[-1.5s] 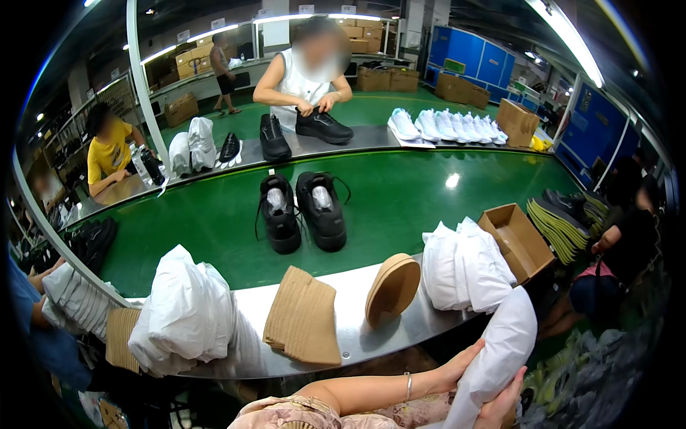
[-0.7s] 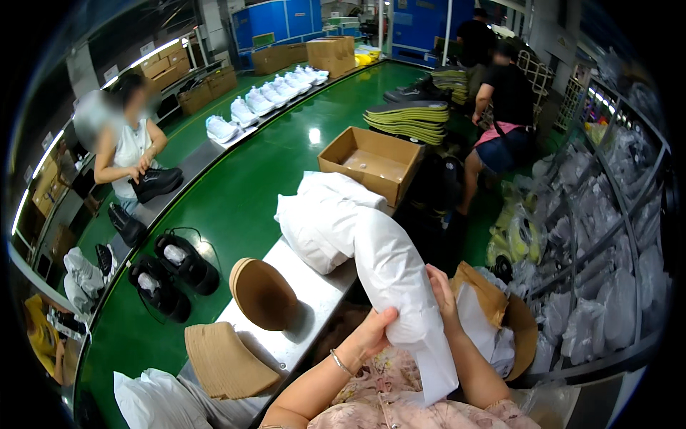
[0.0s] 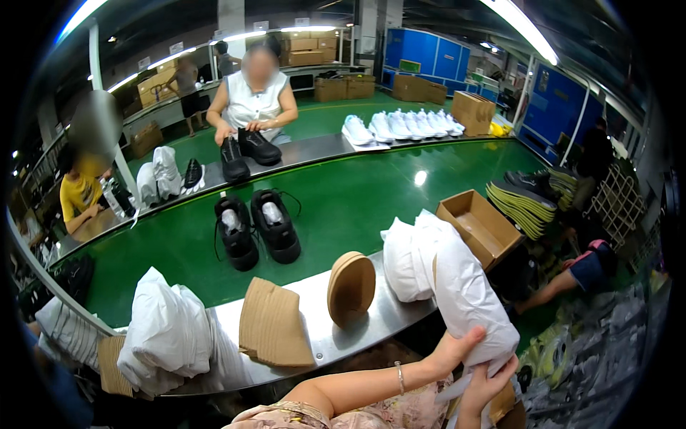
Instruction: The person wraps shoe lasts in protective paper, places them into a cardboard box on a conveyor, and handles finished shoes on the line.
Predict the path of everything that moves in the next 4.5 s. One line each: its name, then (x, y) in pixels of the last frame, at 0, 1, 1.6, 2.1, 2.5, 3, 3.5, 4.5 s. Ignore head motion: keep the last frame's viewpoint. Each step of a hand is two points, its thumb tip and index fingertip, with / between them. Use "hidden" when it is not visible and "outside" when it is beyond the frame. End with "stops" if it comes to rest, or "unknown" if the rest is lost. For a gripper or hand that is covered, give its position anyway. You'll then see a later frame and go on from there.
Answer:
white paper-wrapped shoe form: (472, 300) (473, 286) (494, 310) (499, 309) (482, 296) (474, 307) (502, 327) (456, 253)
left hand: (480, 328)/(482, 315) (479, 334)/(487, 305) (476, 367)/(507, 329) (477, 366)/(505, 325) (479, 348)/(491, 313) (458, 332)/(474, 324) (479, 288)/(470, 272) (452, 227)/(430, 231)
right hand: (485, 357)/(508, 347) (507, 354)/(491, 327) (512, 356)/(493, 325) (513, 351)/(495, 324) (510, 348)/(501, 327) (452, 356)/(499, 340) (492, 372)/(531, 345) (449, 273)/(480, 262)

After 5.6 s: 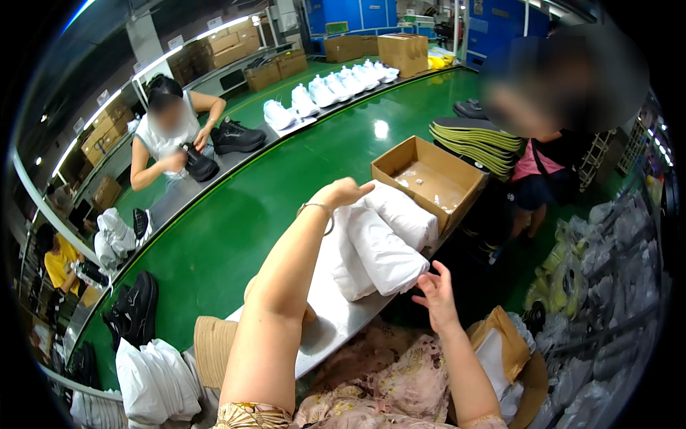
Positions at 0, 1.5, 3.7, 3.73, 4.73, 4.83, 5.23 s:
white paper-wrapped shoe form: (384, 251) (368, 234) (360, 240) stops
brown cardboard shoe form: (273, 309) (273, 309) (326, 330) (336, 331) (418, 379) (414, 376) (420, 375)
white wrapping paper sheet: (491, 359) (491, 359) (491, 359) (491, 359) (491, 359) (491, 359) (482, 380)
left hand: (376, 187)/(353, 194) (335, 195)/(323, 210) (281, 270)/(289, 257) (283, 270)/(288, 256) (406, 352)/(409, 359) (401, 351)/(405, 357) (406, 351)/(411, 356)
right hand: (423, 277)/(433, 264) (367, 252)/(400, 210) (350, 335)/(354, 331) (364, 335)/(366, 331) (452, 361)/(448, 356) (468, 358)/(465, 355) (477, 343)/(474, 349)

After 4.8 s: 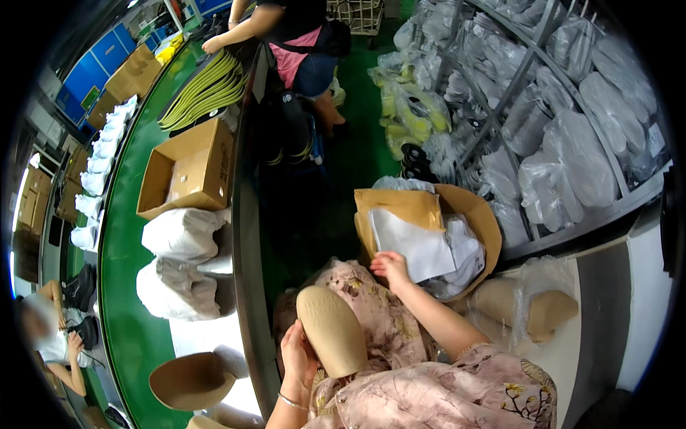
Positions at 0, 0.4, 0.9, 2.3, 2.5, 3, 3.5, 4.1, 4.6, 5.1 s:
brown cardboard shoe form: (331, 330) (341, 326) (339, 317) (291, 293) (289, 296) (265, 279) (261, 283) (259, 294) hidden hidden
white wrapping paper sheet: (413, 245) (419, 250) (414, 248) (331, 308) (340, 309) (291, 315) (298, 315) (302, 326) (317, 277) (294, 306)
left hand: (300, 322)/(309, 321) (310, 311)/(320, 311) (312, 302)/(319, 304) (296, 317)/(292, 308) (288, 316)/(285, 311) (291, 315)/(284, 301) (289, 319)/(281, 302) (284, 326)/(278, 307) (289, 301)/(257, 290) (234, 300)/(233, 297)
right hand: (376, 255)/(372, 256) (381, 227)/(385, 234) (386, 235)/(389, 238) (325, 279)/(325, 267) (313, 289)/(313, 277) (277, 318)/(256, 295) (279, 324)/(260, 283) (301, 338)/(278, 299) (307, 292)/(295, 271) (319, 309)/(273, 271)

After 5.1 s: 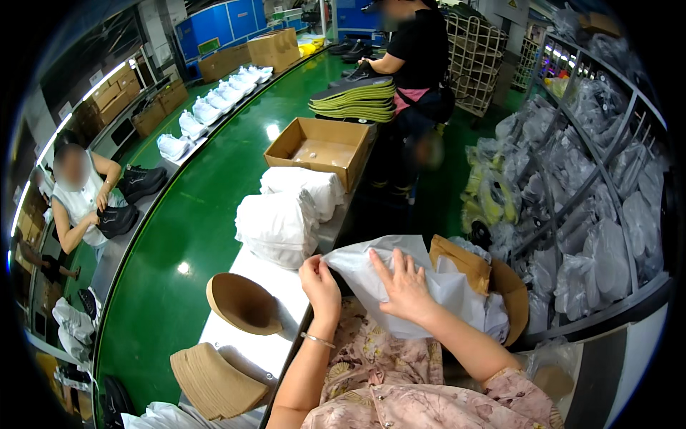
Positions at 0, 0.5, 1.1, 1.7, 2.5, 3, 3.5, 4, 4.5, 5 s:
white wrapping paper sheet: (386, 281) (383, 264) (378, 290) (383, 278) (390, 285) (380, 279) (375, 267) (374, 266) (386, 253) (379, 253)
left hand: (324, 262)/(322, 260) (356, 277)/(366, 270) (349, 284)/(368, 272) (359, 268)/(384, 261) (375, 283)/(393, 270) (324, 248)/(387, 242) (343, 237)/(371, 235) (332, 232)/(356, 225) (338, 229)/(360, 222) (324, 234)/(356, 225)
right hand: (387, 302)/(374, 252) (367, 285)/(369, 243) (400, 254)/(387, 257) (414, 249)/(393, 250) (404, 255)/(392, 250) (426, 287)/(414, 281) (432, 305)/(449, 253) (452, 291)/(454, 286) (392, 312)/(394, 290) (397, 309)/(387, 290)

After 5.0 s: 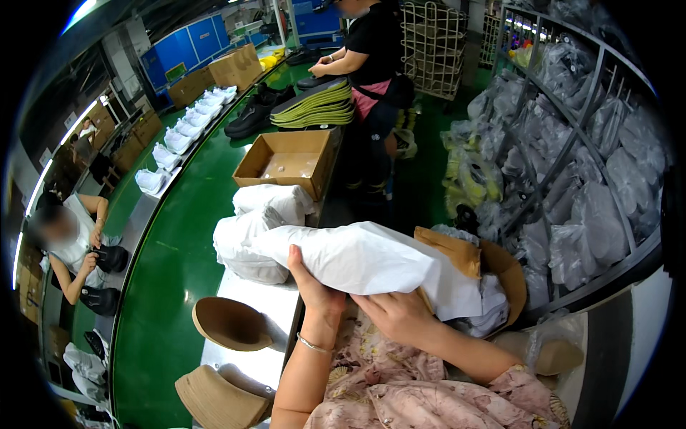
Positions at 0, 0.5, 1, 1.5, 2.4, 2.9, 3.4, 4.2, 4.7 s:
white wrapping paper sheet: (348, 258) (326, 262) (312, 258) (314, 260) (322, 257) (319, 249) (325, 259) (311, 263) (332, 261)
left hand: (291, 248)/(324, 233) (280, 255)/(312, 232) (268, 256)/(316, 226) (264, 259)/(313, 225) (269, 259)/(330, 222) (279, 251)/(308, 229) (277, 259)/(333, 227) (271, 273)/(317, 232) (306, 268)/(340, 245)
right hand: (375, 310)/(361, 293) (379, 296)/(394, 239) (363, 282)/(364, 279) (352, 280)/(346, 273) (376, 284)/(353, 262) (349, 306)/(345, 268) (357, 298)/(351, 277) (396, 265)/(359, 274) (393, 266)/(373, 265)

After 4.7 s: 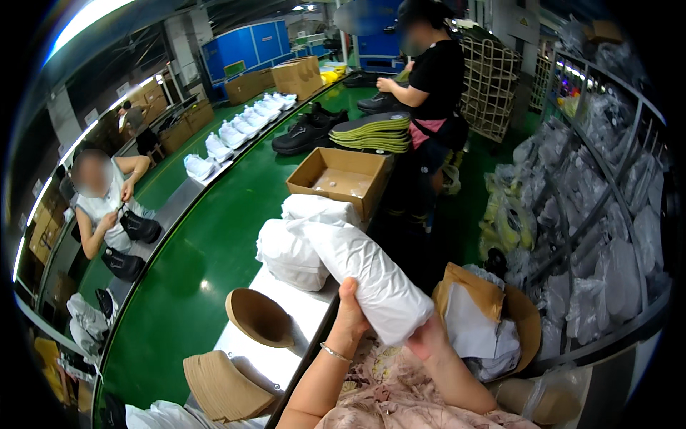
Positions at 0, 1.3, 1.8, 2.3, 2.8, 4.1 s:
white wrapping paper sheet: (370, 279) (386, 191) (324, 205) (322, 216) stops
brown cardboard shoe form: (258, 317) (258, 317) (258, 317) (258, 317) (258, 317) (384, 318)
left hand: (349, 280)/(381, 265) (336, 148)/(340, 162) (292, 185)/(289, 196) (300, 198)/(293, 208) (237, 136)/(228, 131) (349, 289)/(371, 290)
right hand: (426, 292)/(408, 289) (399, 222)/(423, 189) (331, 220)/(352, 191) (331, 235)/(350, 203) (366, 242)/(368, 227) (450, 271)/(442, 272)

